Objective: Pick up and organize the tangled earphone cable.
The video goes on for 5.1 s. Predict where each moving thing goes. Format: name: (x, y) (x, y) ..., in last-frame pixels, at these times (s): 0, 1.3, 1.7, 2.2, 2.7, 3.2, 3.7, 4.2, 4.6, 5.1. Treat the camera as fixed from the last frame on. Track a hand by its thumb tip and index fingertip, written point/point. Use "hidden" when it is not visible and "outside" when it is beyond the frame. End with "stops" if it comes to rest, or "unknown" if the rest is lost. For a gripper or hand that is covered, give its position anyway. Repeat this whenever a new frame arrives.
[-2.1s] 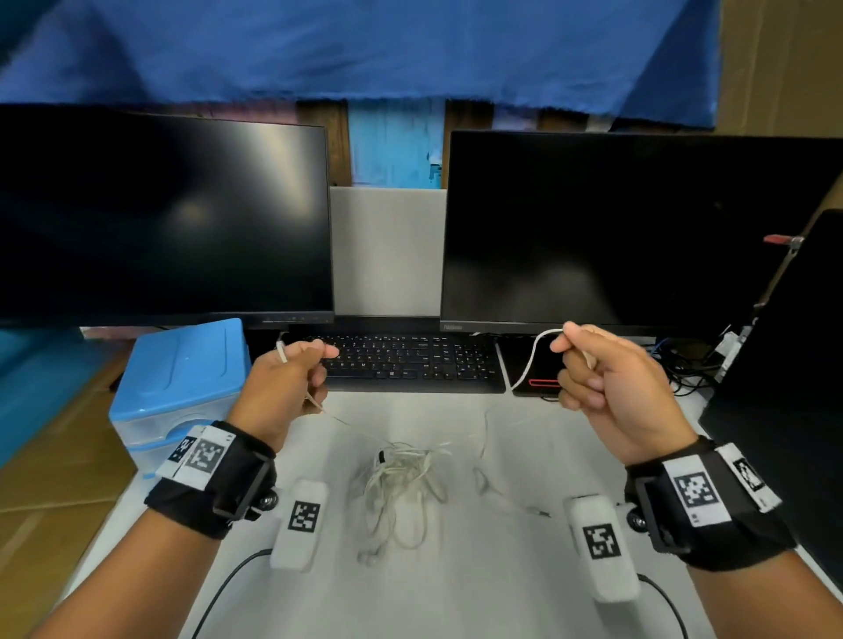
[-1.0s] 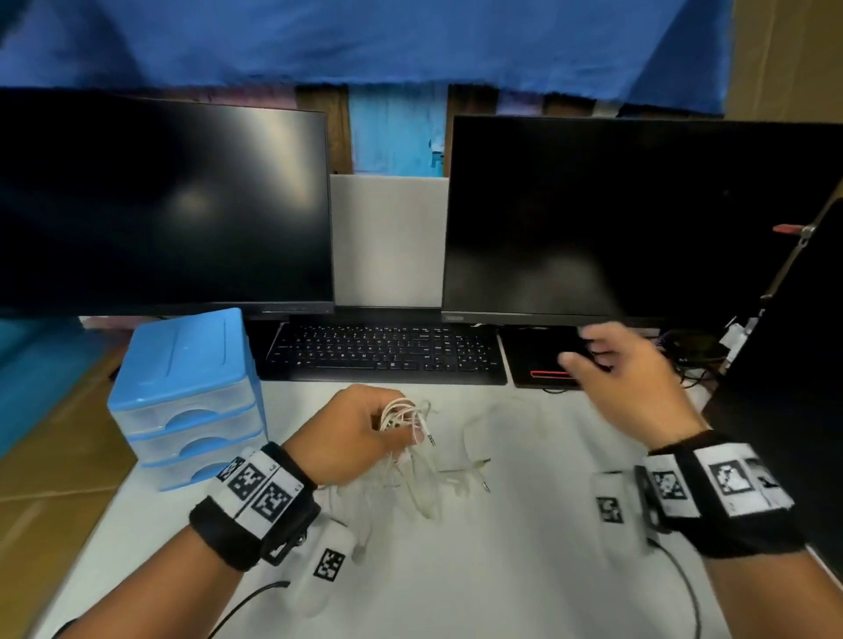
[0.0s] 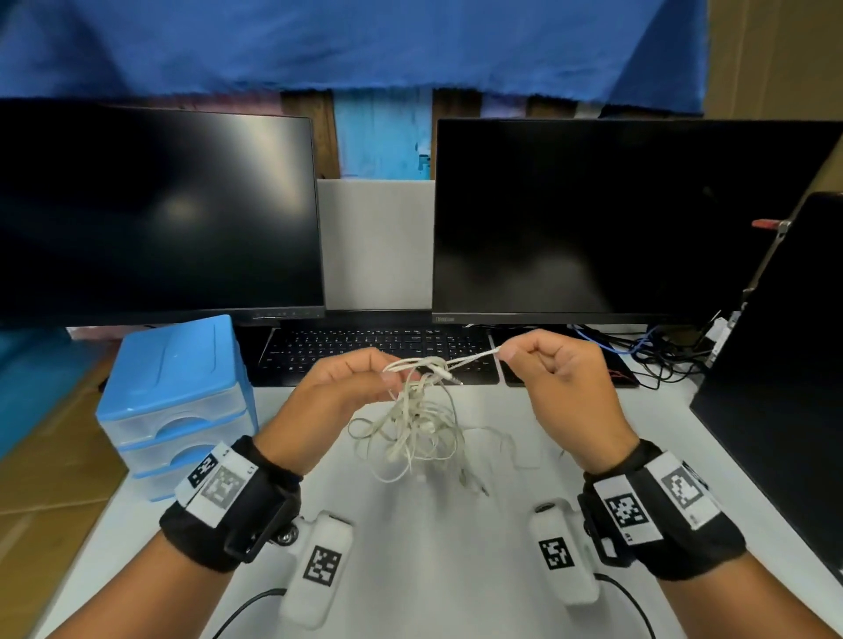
tangled bunch of white earphones: (419, 415) (409, 457) (456, 421) (418, 402) (426, 435) (395, 455) (405, 401) (449, 494) (388, 446) (401, 470)
left hand: (397, 380)/(411, 392) (418, 363)/(439, 376) (429, 437)/(424, 423) (393, 384)/(401, 385) (360, 363)/(371, 340) (417, 399)/(413, 393) (323, 366)/(320, 378) (460, 416)/(467, 417) (407, 409)/(411, 412) (431, 403)/(429, 417)
right hand: (509, 348)/(500, 363) (404, 444)/(398, 452) (477, 358)/(495, 390) (473, 363)/(490, 397) (453, 393)/(441, 421) (458, 390)/(447, 405) (535, 317)/(526, 334) (467, 370)/(460, 387) (562, 299)/(547, 314) (459, 384)/(450, 378)

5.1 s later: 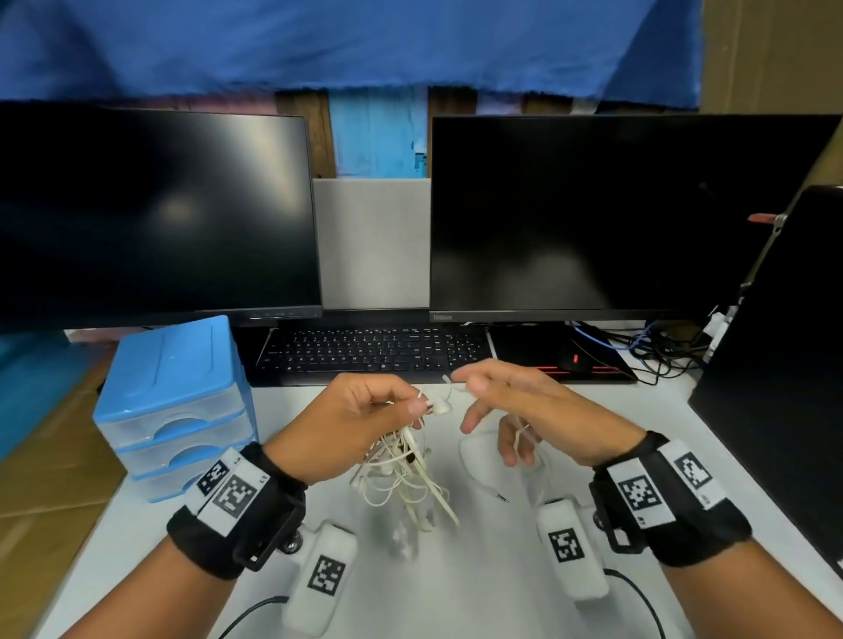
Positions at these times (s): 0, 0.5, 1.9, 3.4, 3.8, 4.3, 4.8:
tangled bunch of white earphones: (398, 468) (403, 484) (385, 480) (450, 474) (476, 465) (466, 480) (446, 496)
left hand: (428, 401)/(426, 415) (433, 417)/(438, 415) (437, 432)/(438, 446) (444, 421)/(451, 389) (388, 437)/(421, 431) (465, 446)/(467, 438) (446, 423)/(465, 423)
right hand: (455, 381)/(446, 376) (442, 411)/(457, 383) (410, 455)/(407, 410) (456, 378)/(449, 392) (506, 335)/(504, 347) (517, 325)/(510, 337) (535, 309)/(522, 321)

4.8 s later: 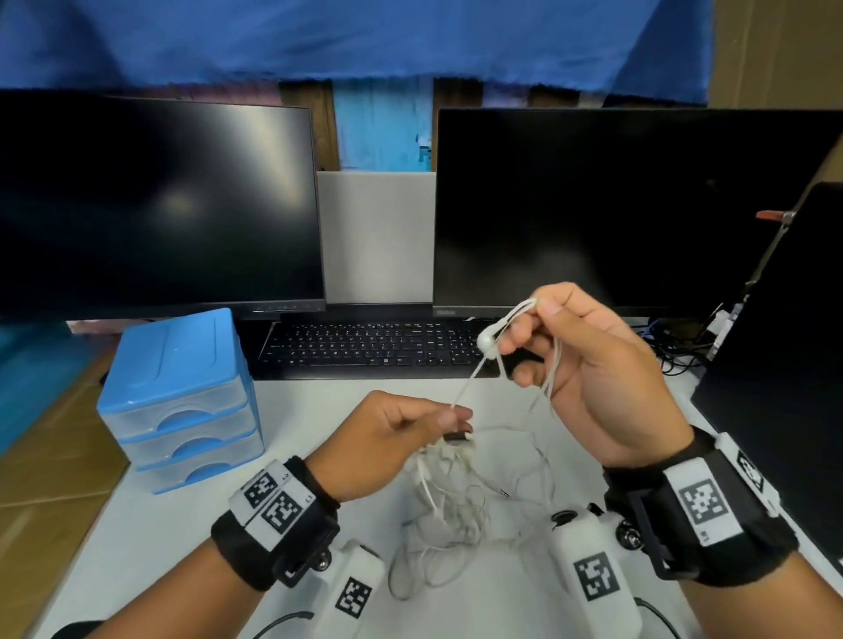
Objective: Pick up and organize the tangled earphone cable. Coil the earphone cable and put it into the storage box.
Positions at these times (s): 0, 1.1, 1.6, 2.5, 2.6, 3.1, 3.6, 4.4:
tangled bunch of white earphones: (450, 490) (427, 494) (436, 497) (420, 465) (412, 468) (405, 477) (397, 484) (382, 506)
left hand: (451, 417)/(470, 418) (431, 390)/(423, 421) (429, 391)/(423, 420) (444, 428)/(408, 403) (446, 432)/(405, 403) (445, 442)/(426, 426) (428, 431)/(416, 428) (407, 387)/(412, 402)
right hand: (543, 304)/(530, 316) (460, 396)/(461, 411) (439, 391)/(439, 410) (444, 388)/(442, 402) (438, 396)/(435, 417) (444, 390)/(439, 410) (440, 396)/(438, 416) (465, 364)/(459, 386)

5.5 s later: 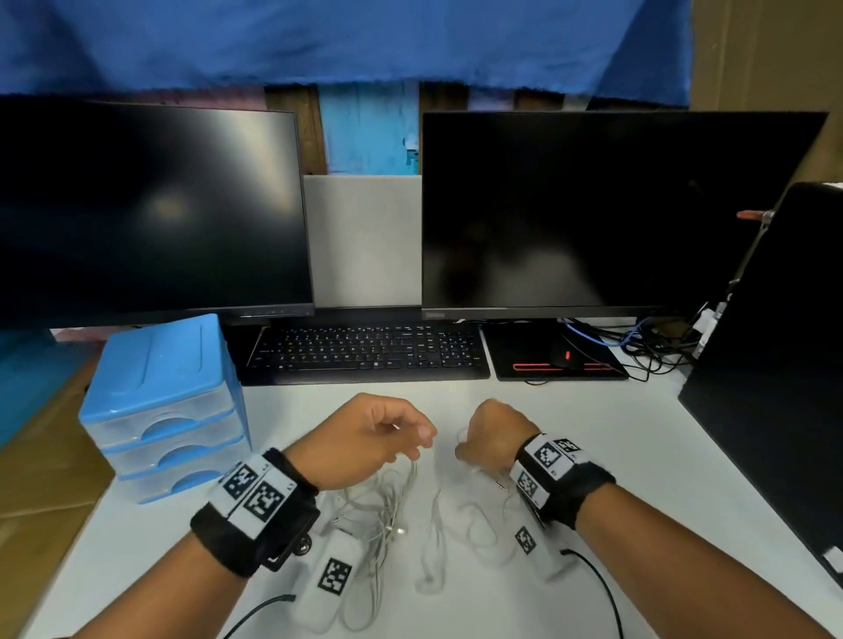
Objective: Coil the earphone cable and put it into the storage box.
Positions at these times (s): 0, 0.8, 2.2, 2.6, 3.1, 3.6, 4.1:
white wired earphones: (468, 507) (455, 499) (456, 497) (414, 502) (406, 419) (441, 397) (424, 388)
left hand: (430, 432)/(436, 441) (414, 441)/(422, 444) (419, 409)/(431, 419) (378, 368)/(396, 361) (393, 369)/(413, 351) (425, 396)/(461, 387) (409, 395)/(435, 392)
right hand: (462, 449)/(476, 448) (457, 449)/(470, 445) (439, 376)/(428, 375) (378, 460)/(392, 484) (405, 438)/(408, 460) (470, 357)/(455, 376) (451, 361)/(433, 387)

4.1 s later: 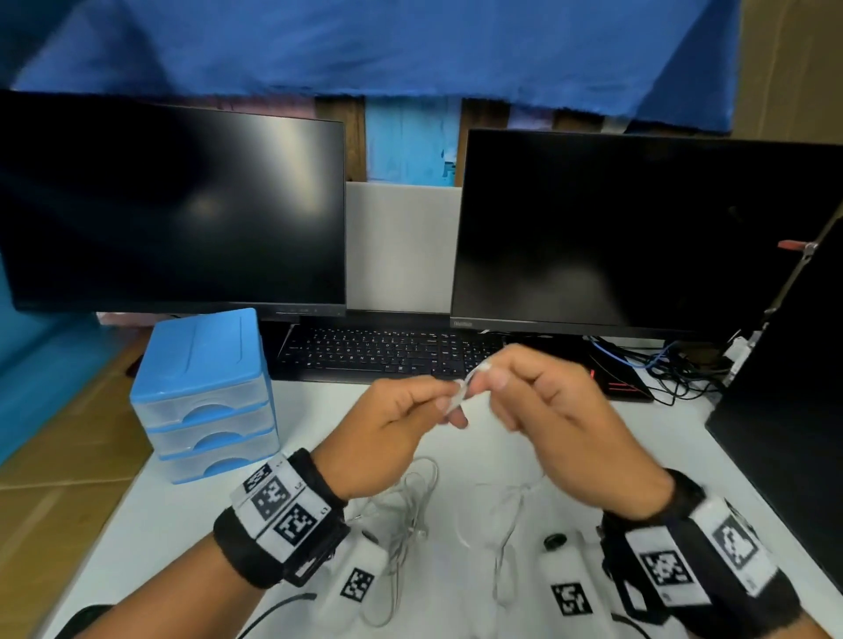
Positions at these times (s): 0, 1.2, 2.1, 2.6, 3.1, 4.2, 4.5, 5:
white wired earphones: (461, 393) (381, 347) (425, 372) (455, 397) (416, 370) (448, 406) (453, 400) (453, 387)
left hand: (444, 399)/(468, 398) (369, 323)/(389, 310) (424, 360)/(454, 361) (446, 396)/(458, 425) (405, 348)/(427, 336) (441, 388)/(465, 380) (438, 399)/(469, 385) (438, 398)/(467, 374)
right hand: (492, 368)/(473, 392) (404, 485)/(437, 515) (500, 403)/(487, 415) (498, 359)/(483, 388) (435, 420)/(432, 423) (431, 418)/(439, 414) (447, 415)/(445, 412) (444, 404)/(448, 398)

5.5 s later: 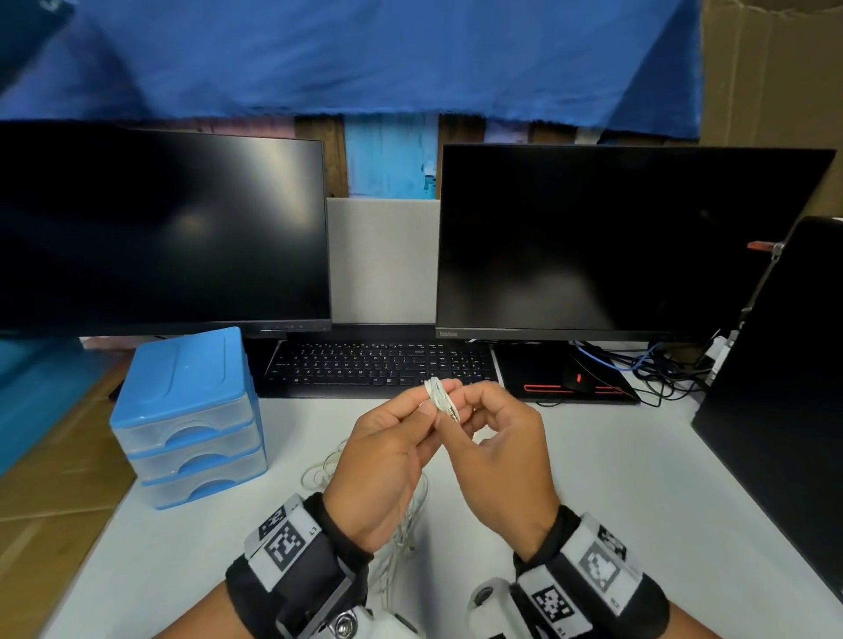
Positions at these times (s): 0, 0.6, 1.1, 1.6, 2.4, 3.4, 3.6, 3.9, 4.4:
white wired earphones: (441, 398) (444, 396) (430, 391) (428, 395) (430, 391) (421, 386) (417, 386) (412, 388) (414, 392)
left hand: (431, 406)/(458, 385) (431, 410)/(459, 384) (424, 411)/(444, 375) (420, 403)/(440, 377) (430, 410)/(449, 375) (411, 384)/(434, 376) (411, 381)/(430, 379) (417, 390)/(422, 380) (405, 377)/(420, 378)
right hand: (438, 415)/(438, 411) (440, 411)/(445, 408) (428, 411)/(426, 387) (430, 417)/(429, 382) (429, 410)/(431, 376) (434, 398)/(428, 386) (433, 400)/(429, 389) (427, 409)/(425, 403) (411, 440)/(427, 403)

